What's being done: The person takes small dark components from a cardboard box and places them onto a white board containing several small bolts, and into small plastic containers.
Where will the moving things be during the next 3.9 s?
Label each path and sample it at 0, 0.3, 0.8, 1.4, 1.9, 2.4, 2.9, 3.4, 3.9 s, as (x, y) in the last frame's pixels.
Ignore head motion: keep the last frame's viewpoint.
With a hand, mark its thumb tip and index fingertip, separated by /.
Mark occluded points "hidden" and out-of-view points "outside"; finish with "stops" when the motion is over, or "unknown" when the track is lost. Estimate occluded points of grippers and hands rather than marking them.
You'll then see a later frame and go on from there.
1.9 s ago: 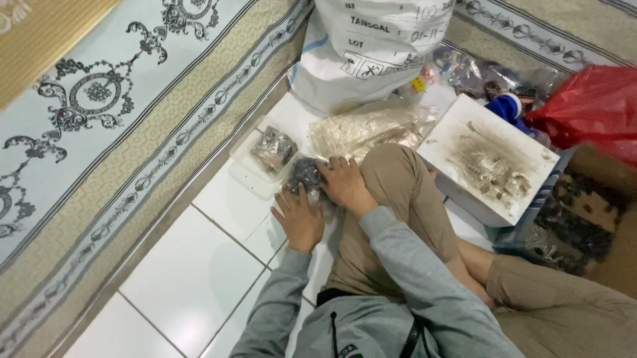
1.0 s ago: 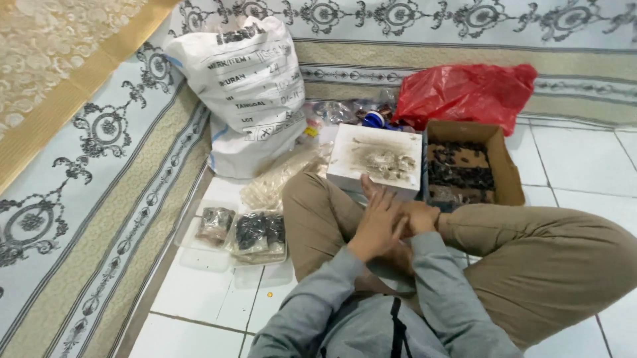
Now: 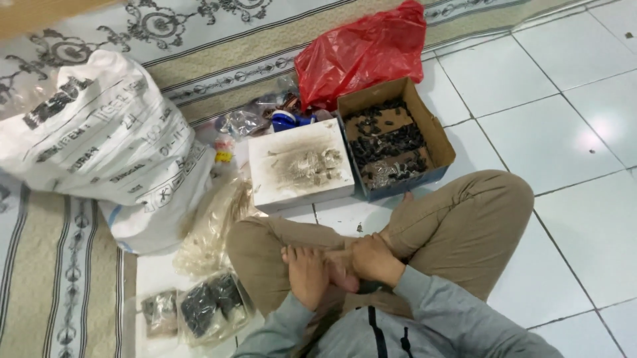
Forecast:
small black plastic clip: hidden hidden hidden hidden hidden hidden hidden (329, 170) (338, 161)
left hand: (327, 260)/(313, 259) (358, 249)/(343, 248) (373, 221)/(371, 225) (385, 194)/(386, 195) (377, 162)/(376, 149) (380, 156)/(383, 152) (376, 162)/(377, 167) (326, 166)/(329, 163) (327, 157)/(329, 153)
right hand: (355, 260)/(358, 256) (373, 204)/(375, 203) (399, 143)/(408, 136) (404, 137)/(395, 125) (388, 156)/(385, 153) (380, 156)/(382, 158) (394, 160)/(398, 163) (348, 159)/(346, 153) (336, 154)/(334, 150)

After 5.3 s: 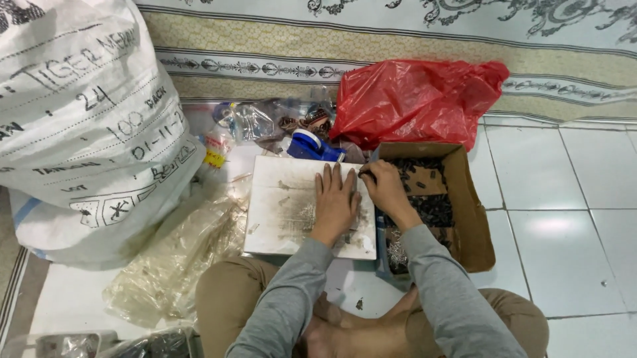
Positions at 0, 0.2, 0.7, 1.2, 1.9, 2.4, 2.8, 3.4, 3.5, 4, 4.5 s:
small black plastic clip: hidden hidden hidden hidden hidden hidden hidden (363, 220) (367, 220) (374, 217) (376, 216)
left hand: (358, 192)/(353, 171) (360, 194)/(354, 172) (356, 201)/(351, 180) (410, 221)/(409, 223) (418, 219)/(417, 218) (417, 225)/(416, 220) (418, 231)/(418, 231) (363, 222)/(366, 217) (366, 221)/(368, 216) (374, 219)/(377, 214) (373, 215)/(376, 210)
right hand: (363, 174)/(360, 170) (361, 175)/(359, 171) (404, 187)/(402, 177) (415, 215)/(412, 213) (431, 223)/(427, 221) (422, 226)/(420, 233) (435, 227)/(433, 236) (381, 225)/(377, 226) (384, 222)/(379, 223) (381, 222)/(380, 221) (380, 220)/(378, 217)

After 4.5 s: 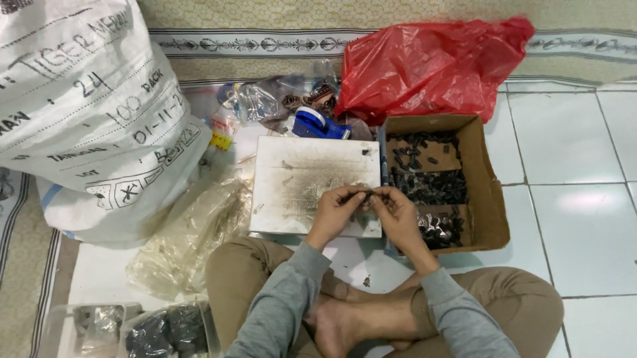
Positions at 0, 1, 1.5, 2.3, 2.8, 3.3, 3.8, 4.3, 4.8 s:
small black plastic clip: (367, 194) (354, 152) stops
small black plastic clip: hidden hidden hidden hidden hidden hidden hidden (440, 185) (369, 204)
left hand: (364, 193)/(367, 187) (357, 183)/(344, 155) (359, 186)/(345, 162) (444, 195)/(444, 190) (446, 189)/(449, 186) (439, 196)/(443, 192) (427, 202)/(428, 201) (446, 192)/(448, 186) (370, 209)/(371, 201)
right hand: (371, 198)/(369, 195) (356, 156)/(357, 150) (435, 175)/(439, 164) (468, 199)/(464, 202) (465, 196)/(459, 191) (449, 191)/(445, 189) (445, 202)/(441, 205) (468, 188)/(464, 187) (397, 211)/(398, 204)

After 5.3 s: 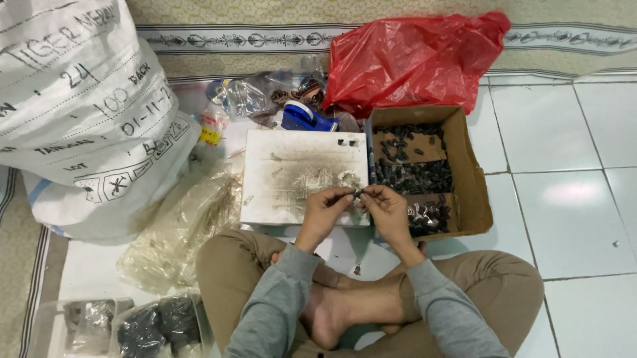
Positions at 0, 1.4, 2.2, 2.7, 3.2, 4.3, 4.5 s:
small black plastic clip: (356, 194) (337, 143) stops
left hand: (354, 196)/(354, 189) (325, 167)/(318, 145) (331, 167)/(323, 146) (356, 185)/(356, 171) (441, 206)/(444, 200) (443, 193)/(442, 193) (441, 192)/(439, 192)
right hand: (363, 196)/(364, 189) (338, 148)/(338, 142) (348, 143)/(347, 133) (454, 204)/(457, 199) (461, 211)/(456, 211) (450, 192)/(445, 191) (446, 191)/(442, 191)

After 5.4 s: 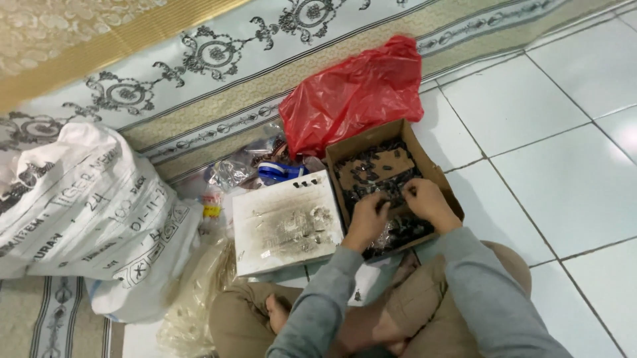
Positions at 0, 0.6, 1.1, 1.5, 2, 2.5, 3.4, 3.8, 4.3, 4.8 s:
small black plastic clip: (385, 197) (312, 234) (318, 234) (320, 235) (315, 228) (283, 189) (290, 188) stops
left hand: (387, 202)/(388, 198) (309, 237)/(311, 230) (313, 236)/(315, 230) (317, 237)/(317, 231) (311, 229)/(312, 223) (279, 209)/(263, 192) (284, 210)/(271, 196) (318, 225)/(315, 224) (403, 228)/(405, 223) (403, 221)/(402, 211)
right hand: (405, 191)/(405, 189) (328, 231)/(328, 230) (322, 232)/(321, 232) (323, 234)/(321, 237) (316, 230)/(315, 227) (283, 190)/(283, 186) (296, 180)/(297, 174) (412, 208)/(417, 200) (432, 215)/(432, 222) (417, 218)/(417, 219)

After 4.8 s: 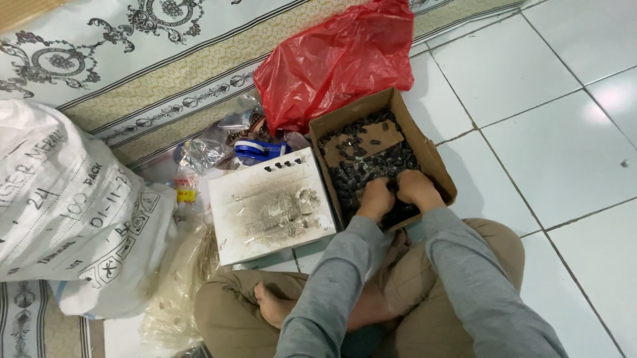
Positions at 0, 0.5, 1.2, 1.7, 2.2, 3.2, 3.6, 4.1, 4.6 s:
small black plastic clip: hidden hidden hidden hidden (357, 184) (304, 210) (309, 212) (296, 206) (250, 175)
left hand: (388, 196)/(387, 185) (384, 184)/(384, 186) (386, 190)/(384, 189) (381, 196)/(382, 200) (357, 188)/(359, 182) (304, 213)/(307, 208) (307, 215)/(309, 209) (299, 207)/(300, 200) (253, 199)/(235, 184)
right hand: (403, 191)/(403, 192) (389, 186)/(390, 182) (395, 181)/(398, 184) (400, 177)/(401, 182) (381, 178)/(379, 174) (312, 212)/(310, 205) (315, 216)/(312, 209) (303, 207)/(301, 202) (258, 174)/(254, 171)

